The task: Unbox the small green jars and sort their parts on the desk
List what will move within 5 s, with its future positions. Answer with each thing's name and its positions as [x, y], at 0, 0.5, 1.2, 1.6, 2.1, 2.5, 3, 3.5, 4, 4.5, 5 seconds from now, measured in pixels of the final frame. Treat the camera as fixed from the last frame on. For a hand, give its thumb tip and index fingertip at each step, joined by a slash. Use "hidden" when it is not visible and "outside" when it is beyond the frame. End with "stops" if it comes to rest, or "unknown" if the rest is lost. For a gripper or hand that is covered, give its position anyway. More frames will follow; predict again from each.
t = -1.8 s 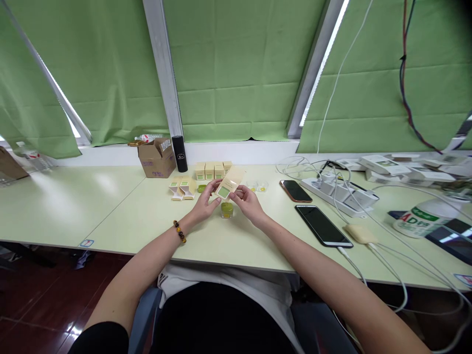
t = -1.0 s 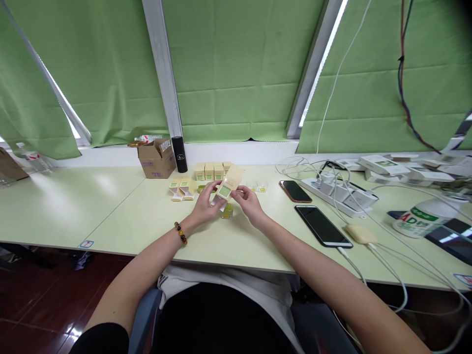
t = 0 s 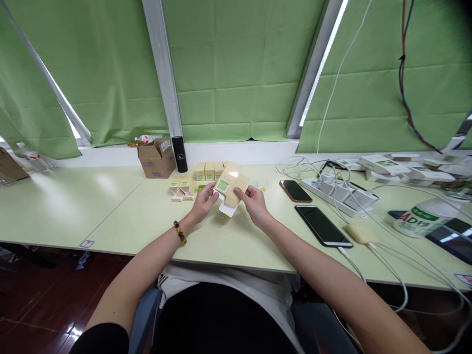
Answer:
opened pale yellow carton: [231, 187] [230, 185] [226, 193] [188, 177] [184, 209] [184, 208] [182, 202] stops
green jar base: [227, 209] [227, 209] [227, 209] [227, 209] [227, 209] [227, 209] [227, 209] [227, 204] [226, 198] [228, 192] [225, 194]
clear plastic jar cover: [227, 215] [227, 215] [227, 215] [227, 215] [227, 215] [227, 215] [227, 215] [228, 209] [226, 203] [229, 197] [228, 199]
left hand: [220, 192]/[222, 183] [223, 194]/[220, 192] [214, 192]/[213, 194] [184, 183]/[177, 191] [177, 204]/[171, 216] [176, 200]/[169, 211] [225, 217]/[226, 200] [227, 214]/[226, 203] [222, 208]/[225, 193] [223, 190]/[225, 188] [223, 188]/[222, 192]
right hand: [235, 187]/[234, 187] [233, 190]/[235, 192] [233, 199]/[234, 188] [234, 197]/[233, 189] [233, 198]/[231, 192] [232, 199]/[230, 193] [240, 202]/[234, 193] [233, 214]/[226, 198] [226, 205]/[229, 194] [228, 199]/[232, 187] [226, 202]/[230, 188]

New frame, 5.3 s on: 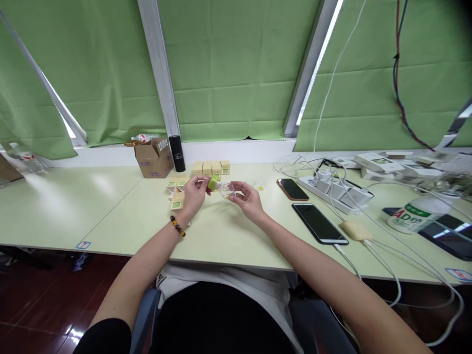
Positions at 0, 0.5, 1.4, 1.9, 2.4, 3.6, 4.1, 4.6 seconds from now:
green jar base: [212, 184] [208, 178] [212, 186] [214, 186] [215, 188] [235, 188] [229, 188] [230, 193]
clear plastic jar cover: [227, 191] [228, 192] [261, 182] [261, 190] hidden [263, 192] stops
small white inner jar: [218, 185] [214, 177] [218, 185] [220, 186] [221, 187] [229, 186] [223, 190] [226, 194]
left hand: [210, 177]/[209, 181] [206, 171]/[206, 178] [211, 179]/[210, 184] [212, 182]/[212, 186] [216, 185]/[215, 186] [223, 195]/[223, 181] [227, 196]/[227, 186] [227, 197]/[228, 192]
right hand: [227, 197]/[231, 184] [232, 200]/[229, 198] [265, 183]/[261, 184] [272, 196]/[267, 194] [255, 186]/[253, 179] [230, 195]/[230, 182] [230, 192]/[234, 182] [228, 193]/[224, 184]

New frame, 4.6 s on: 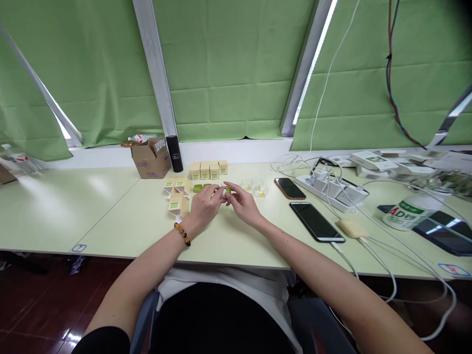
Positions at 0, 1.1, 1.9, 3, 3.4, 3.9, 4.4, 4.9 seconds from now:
green jar base: [228, 193] hidden [229, 193] [253, 174] [253, 175] [251, 176] [229, 188] [226, 188]
small white inner jar: [223, 194] [224, 197] [220, 194] [229, 183] hidden hidden hidden hidden
left hand: [225, 197]/[226, 192] [225, 198]/[223, 199] [222, 196]/[222, 191] [231, 187]/[229, 181] [235, 190]/[235, 190] [237, 189]/[236, 186] [224, 193]/[230, 182] [224, 193]/[222, 180]
right hand: [225, 193]/[222, 184] [227, 193]/[219, 193] [225, 199]/[221, 188] [252, 177]/[255, 171] [251, 176]/[255, 172] [249, 177]/[253, 172] [232, 192]/[237, 183] [225, 200]/[230, 185]

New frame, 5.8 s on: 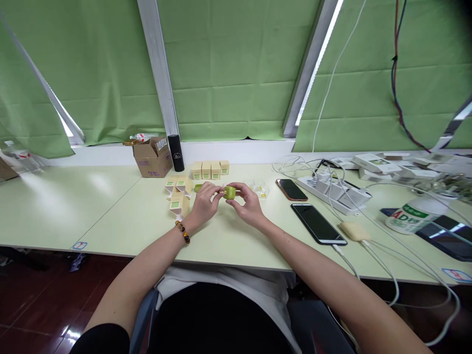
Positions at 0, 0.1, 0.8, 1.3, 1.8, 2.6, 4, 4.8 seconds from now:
green jar base: [230, 193] [230, 194] [229, 191] [229, 192] [226, 195] [226, 196] [204, 176] [204, 178]
tiny yellow jar piece: hidden hidden hidden hidden hidden [232, 193] [225, 190] [220, 191]
left hand: [224, 192]/[225, 192] [224, 193]/[225, 194] [223, 194]/[224, 188] [227, 199]/[228, 185] [227, 199]/[228, 188] [228, 199]/[233, 189] [198, 173]/[205, 179] [201, 176]/[202, 182]
right hand: [226, 199]/[229, 187] [226, 200]/[229, 188] [226, 199]/[228, 186] [228, 199]/[227, 184] [232, 195]/[224, 193] [234, 193]/[230, 196] [231, 193]/[227, 195] [228, 191]/[224, 191]

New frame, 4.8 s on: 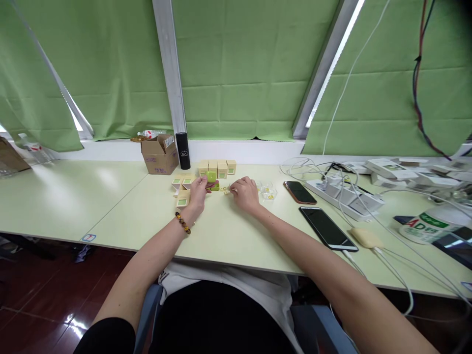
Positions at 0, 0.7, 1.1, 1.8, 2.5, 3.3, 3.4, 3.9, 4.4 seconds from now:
green jar base: [212, 177] [217, 189] [216, 192] stops
left hand: [209, 174]/[209, 181] [220, 191]/[217, 198] [220, 194]/[210, 201] [211, 194]/[210, 202] [202, 201]/[206, 198] [202, 202]/[205, 202] [204, 200]/[207, 199] [219, 172]/[220, 169] [228, 173]/[228, 164]
right hand: [235, 190]/[231, 191] [236, 209]/[234, 212] stops

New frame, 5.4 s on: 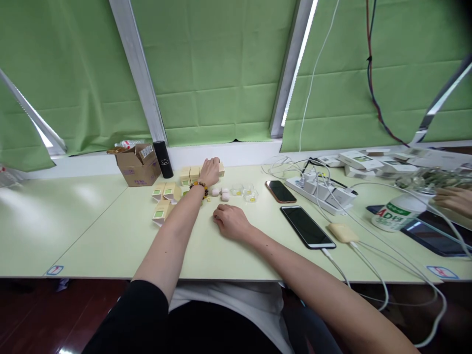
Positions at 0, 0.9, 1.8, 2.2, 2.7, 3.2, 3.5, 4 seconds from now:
closed pale yellow carton: [220, 170] [209, 211] [209, 212] [210, 211] [210, 202] [212, 204] [213, 204] [216, 209]
left hand: [217, 174]/[220, 164] [202, 212]/[205, 197] [200, 217]/[204, 196] [213, 223]/[207, 203] [205, 209]/[205, 198] [207, 209]/[209, 202] [207, 209]/[211, 205] [211, 214]/[217, 203]
right hand: [218, 219]/[217, 221] [220, 219]/[223, 215] [225, 216]/[222, 216] [226, 212]/[221, 208] [227, 203]/[223, 198] [219, 211]/[219, 194] stops

